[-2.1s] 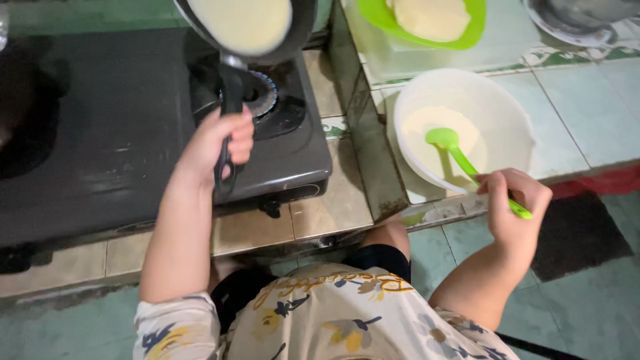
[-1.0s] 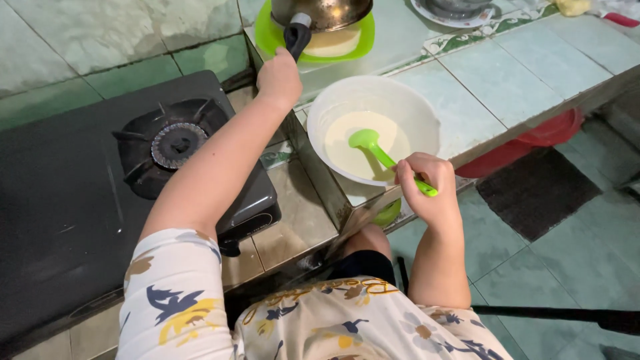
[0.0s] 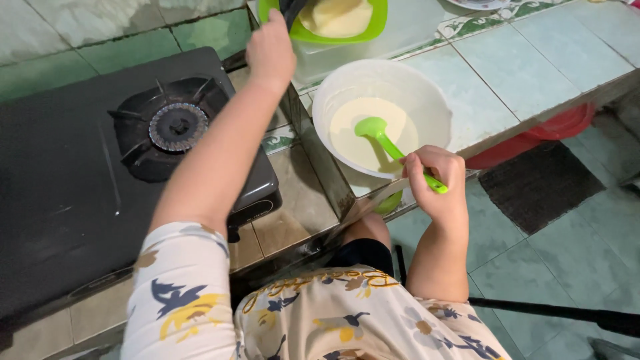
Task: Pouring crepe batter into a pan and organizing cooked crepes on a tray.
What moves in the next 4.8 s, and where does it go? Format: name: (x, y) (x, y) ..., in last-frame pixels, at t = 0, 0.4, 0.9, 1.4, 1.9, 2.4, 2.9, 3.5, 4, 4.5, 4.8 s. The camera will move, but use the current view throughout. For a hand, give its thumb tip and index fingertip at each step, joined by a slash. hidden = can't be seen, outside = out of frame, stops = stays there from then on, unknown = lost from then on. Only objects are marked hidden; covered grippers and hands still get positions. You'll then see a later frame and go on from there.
black frying pan: (291, 8) (284, 3) (245, 23) (204, 90) (221, 116) (236, 130) (248, 138) (251, 142) (251, 148) stops
green plastic ladle: (393, 150) (394, 152) (413, 125) (424, 99) (443, 102) (455, 98) (465, 92) (459, 87) (458, 69) (357, 81) (320, 118)
left hand: (279, 42)/(274, 21) (283, 31)/(275, 16) (238, 106)/(227, 102) (191, 220)/(195, 217) (187, 255)/(197, 251) (201, 264)/(211, 260) (207, 265)/(222, 259) (213, 263)/(223, 262) (216, 265)/(223, 263) stops
right hand: (411, 156)/(407, 168) (411, 157)/(407, 170) (436, 127)/(433, 126) (460, 68)/(447, 85) (508, 68)/(488, 85) (529, 66)/(511, 78) (542, 63)/(523, 72) (535, 57)/(515, 70) (535, 41)/(516, 59) (412, 33)/(398, 52) (341, 69)/(336, 92)

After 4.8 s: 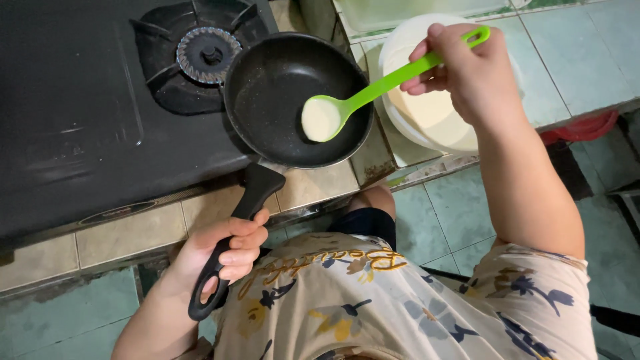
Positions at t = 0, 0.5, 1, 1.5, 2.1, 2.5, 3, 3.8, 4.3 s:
black frying pan: (298, 101) (294, 104) (287, 94) (293, 84) (291, 74) (277, 77) (278, 78) (288, 79) (288, 90)
green plastic ladle: (392, 80) (380, 86) (368, 86) (370, 83) (371, 88) (368, 94) (370, 92) (381, 93) (401, 90)
right hand: (439, 25)/(420, 53) (400, 73)/(400, 78) (391, 93)/(393, 94) (395, 100)/(395, 94) (400, 106)/(402, 105) (401, 111)/(402, 109) (405, 110)/(402, 106) (418, 103)/(412, 104) (440, 88)/(429, 96)

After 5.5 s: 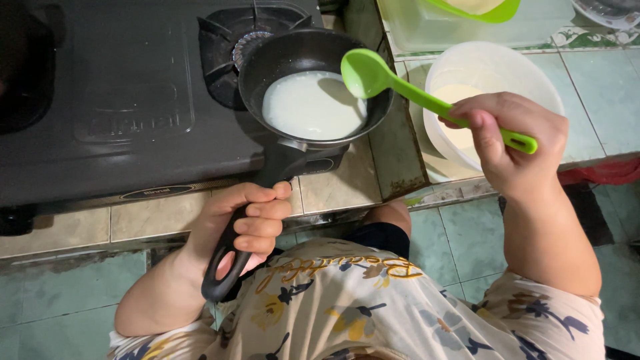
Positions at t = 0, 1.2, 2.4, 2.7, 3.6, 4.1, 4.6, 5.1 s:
black frying pan: (315, 88) (244, 19) (253, 15) (254, 11) (258, 11) outside stops
green plastic ladle: (428, 101) (559, 110) (515, 136) (508, 135) (487, 145) (496, 146) (505, 146) (505, 146)
left hand: (266, 193)/(272, 193) (244, 129)/(246, 128) (244, 114)/(247, 114) (251, 110)/(250, 112) (237, 108)/(259, 110) (237, 132)/(262, 128) (317, 162)/(326, 159) (330, 174)/(336, 172)
right hand: (472, 106)/(460, 111) outside/(621, 126) (536, 152)/(533, 146) (527, 154)/(520, 142) (487, 192)/(495, 165) (501, 200)/(491, 166) (585, 108)/(586, 80) (469, 14)/(480, 10)

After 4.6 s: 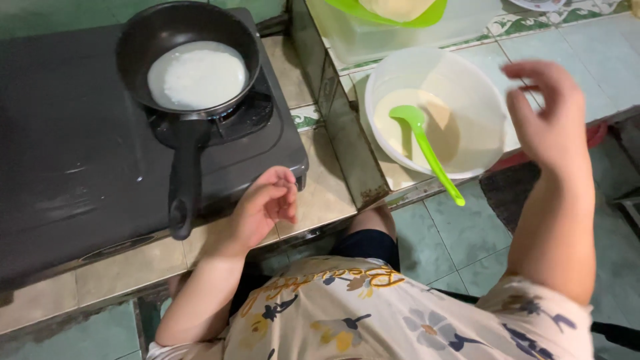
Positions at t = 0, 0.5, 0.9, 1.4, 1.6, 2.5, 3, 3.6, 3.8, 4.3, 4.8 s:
thin cooked crepe: (396, 9) (396, 9) outside outside outside outside outside outside outside outside outside
left hand: (280, 186)/(290, 182) (296, 196)/(302, 192) (293, 193)/(299, 192) (294, 190)/(301, 188) (295, 189)/(302, 186) outside outside outside outside outside outside
right hand: (515, 94)/(510, 70) (401, 22)/(411, 17) outside outside outside outside outside outside outside outside outside

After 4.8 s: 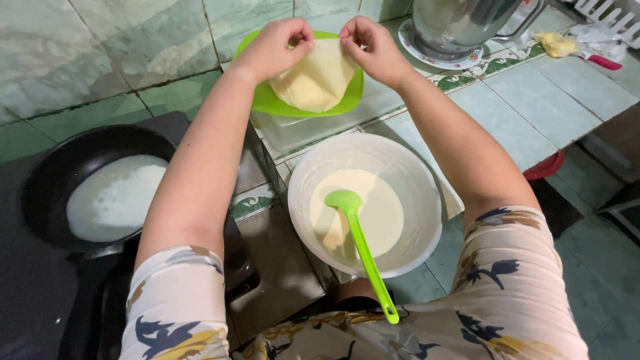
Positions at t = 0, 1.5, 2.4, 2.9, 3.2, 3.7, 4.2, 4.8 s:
thin cooked crepe: (318, 73) (317, 82) (324, 80) (320, 79) (321, 81) (318, 79) (327, 81) (308, 94)
left hand: (312, 47)/(308, 43) (308, 69)/(302, 66) (300, 90)/(299, 83) (295, 88)/(297, 81) (300, 80)/(297, 74) (302, 63)/(304, 58) (315, 89)/(309, 77) (303, 27)/(295, 18)
right hand: (342, 41)/(343, 41) (331, 59)/(330, 56) (334, 58)/(330, 59) (333, 57)/(329, 57) (335, 55)/(330, 56) (337, 43)/(333, 45) (337, 48)/(333, 50) (364, 38)/(365, 35)

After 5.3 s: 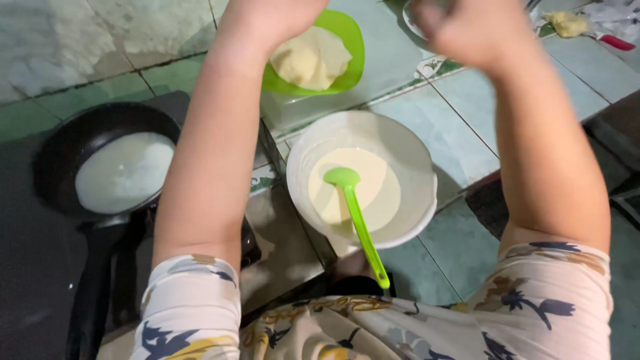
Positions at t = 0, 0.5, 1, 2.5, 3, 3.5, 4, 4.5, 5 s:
thin cooked crepe: (311, 58) (311, 58) (311, 58) (304, 44) (304, 42) (302, 32) (301, 22) (301, 21) (306, 23)

